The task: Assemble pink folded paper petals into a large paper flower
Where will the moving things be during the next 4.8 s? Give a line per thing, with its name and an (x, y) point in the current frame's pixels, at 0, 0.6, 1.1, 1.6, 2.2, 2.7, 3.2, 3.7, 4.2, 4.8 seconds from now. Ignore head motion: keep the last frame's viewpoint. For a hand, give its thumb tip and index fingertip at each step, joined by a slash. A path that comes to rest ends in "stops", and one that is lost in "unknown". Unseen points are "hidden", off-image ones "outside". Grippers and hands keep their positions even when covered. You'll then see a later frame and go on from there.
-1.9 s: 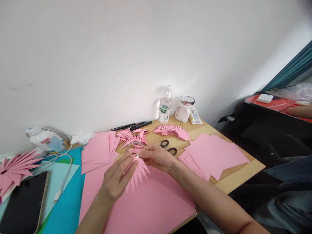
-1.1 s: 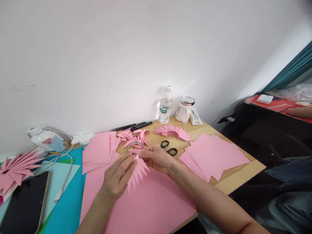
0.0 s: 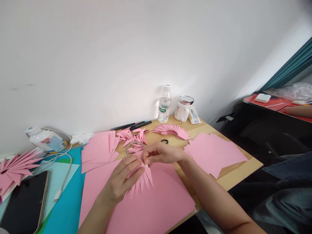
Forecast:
partly assembled pink paper flower: (140, 177) (140, 178) (138, 174) (125, 155) stops
left hand: (137, 174)/(147, 170) (140, 175)/(148, 174) (135, 171)/(144, 168) (134, 154)/(133, 153) (132, 152)/(132, 143) (134, 154)/(132, 143) (133, 153)/(130, 146) (134, 153)/(131, 147) (135, 153)/(131, 142) (134, 152)/(130, 142)
right hand: (146, 164)/(146, 166) (145, 168)/(145, 166) (143, 162)/(143, 159) (136, 152)/(135, 152) (136, 149)/(134, 154) (136, 155)/(136, 155) (138, 157)/(138, 158) stops

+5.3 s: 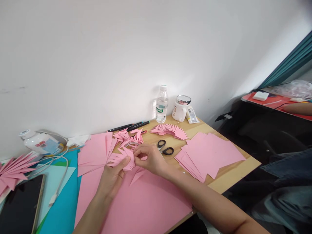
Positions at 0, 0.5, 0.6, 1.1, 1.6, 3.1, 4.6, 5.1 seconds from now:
partly assembled pink paper flower: (122, 158) (122, 158) (122, 158) (122, 158) (112, 154) (117, 155) stops
folded pink paper petal: (137, 176) (137, 176) (137, 176) (137, 176) (137, 176) (135, 149) (135, 149) (137, 144)
small white square of tape with backing: hidden hidden hidden hidden (148, 152) (146, 194) stops
left hand: (130, 156)/(125, 156) (130, 156)/(126, 147) (129, 156)/(126, 145) (129, 157)/(127, 145) (114, 154)/(113, 150) (126, 155)/(122, 159) (127, 156)/(120, 157) (123, 155)/(122, 148)
right hand: (136, 159)/(136, 163) (137, 159)/(137, 164) (137, 159)/(137, 164) (137, 158)/(136, 162) (141, 143)/(146, 155) (136, 148)/(137, 150) (134, 148)/(135, 149) (134, 148)/(131, 149)

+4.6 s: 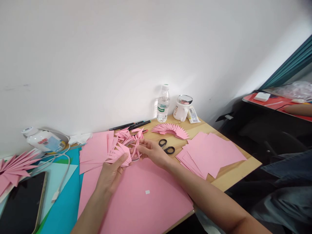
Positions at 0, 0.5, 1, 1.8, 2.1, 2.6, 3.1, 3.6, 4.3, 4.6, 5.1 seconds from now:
folded pink paper petal: (136, 147) (139, 142) (133, 146) (132, 149) (132, 150) (132, 150) (133, 151) (133, 151) (131, 151) stops
left hand: (129, 154)/(122, 154) (124, 153)/(124, 146) (128, 152)/(124, 144) (126, 150)/(123, 147) (126, 150)/(122, 146) (126, 151)/(121, 153) (129, 152)/(124, 152) (129, 152)/(123, 150) (126, 150)/(122, 149) (125, 150)/(121, 146) (127, 150)/(124, 150)
right hand: (136, 146)/(137, 147) (137, 145)/(133, 147) (135, 154)/(133, 151) (133, 155)/(133, 152) (132, 156)/(133, 153) (132, 157)/(132, 155) (135, 160)/(132, 157) (134, 153)/(132, 156) (134, 160)/(132, 158) (135, 159)/(133, 155) (133, 156)/(133, 158)

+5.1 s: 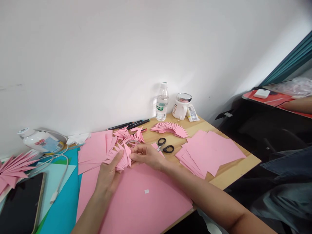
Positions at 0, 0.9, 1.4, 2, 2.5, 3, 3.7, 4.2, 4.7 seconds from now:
folded pink paper petal: (127, 153) (126, 153) (129, 153) (129, 153) (128, 152) (131, 153) (133, 149) (132, 149) (131, 154)
left hand: (125, 150)/(122, 150) (123, 150)/(119, 150) (128, 154)/(123, 153) (128, 153)/(122, 154) (127, 154)/(120, 157) (129, 154)/(124, 151) (134, 161)/(128, 164) (134, 159)/(128, 159) (128, 158)/(127, 156)
right hand: (131, 157)/(131, 158) (128, 163)/(128, 158) (132, 155)/(130, 157) (133, 151)/(130, 155) (130, 160)/(131, 158) (128, 162)/(131, 161) (129, 158)/(137, 157) (129, 156)/(133, 156) (131, 158)/(134, 152)

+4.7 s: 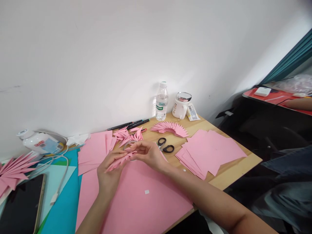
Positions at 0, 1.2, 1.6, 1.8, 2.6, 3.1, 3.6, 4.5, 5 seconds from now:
partly assembled pink paper flower: (120, 161) (120, 155) (109, 151) (114, 153) (123, 162) (128, 168) stops
folded pink paper petal: (131, 155) (132, 148) (116, 147) (124, 148) hidden hidden hidden hidden hidden
thin white tape roll: hidden hidden (132, 151) (132, 149) (130, 158) (131, 152) (128, 153) stops
left hand: (128, 158)/(127, 156) (133, 157)/(129, 151) (118, 150)/(115, 150) (125, 154)/(123, 151) unknown
right hand: (130, 159)/(133, 153) (131, 151)/(132, 150) (145, 146)/(137, 147) (145, 152)/(138, 155) (143, 152)/(134, 155) (136, 153)/(132, 141) (133, 155)/(135, 148) (132, 156)/(136, 151) (133, 159)/(137, 150)

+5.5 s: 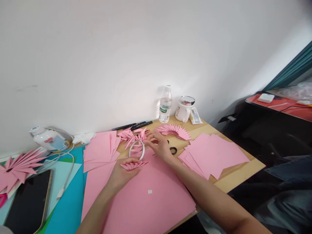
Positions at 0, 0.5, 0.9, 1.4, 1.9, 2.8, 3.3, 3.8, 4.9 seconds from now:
partly assembled pink paper flower: (133, 165) (124, 163) (123, 165) (121, 161) (122, 163) (129, 165) (117, 152) (118, 151) (123, 154)
thin white tape roll: (137, 150) (132, 144) (134, 144) (132, 143) (136, 145) (135, 151) (136, 154) stops
black-handled scissors: (170, 148) (164, 149) (163, 151) (157, 147) (155, 148) (169, 132) (165, 151) (166, 142) (166, 142)
small white snippet of tape: hidden hidden hidden hidden (139, 137) (152, 145) (157, 149) (156, 149) (135, 151)
left hand: (142, 166)/(142, 164) (137, 162)/(137, 159) (138, 164)/(137, 162) (135, 162)/(130, 166) (137, 165)/(131, 169) (139, 170)/(136, 165) (130, 155)/(124, 156) (127, 152)/(123, 149) (134, 155)/(131, 151)
right hand: (142, 143)/(147, 145) (170, 145)/(162, 144) (167, 148)/(160, 148) (157, 153)/(149, 138) (156, 150)/(146, 143) (174, 133)/(165, 128) (160, 145)/(160, 147) (160, 148)/(159, 151) (137, 154)/(136, 157)

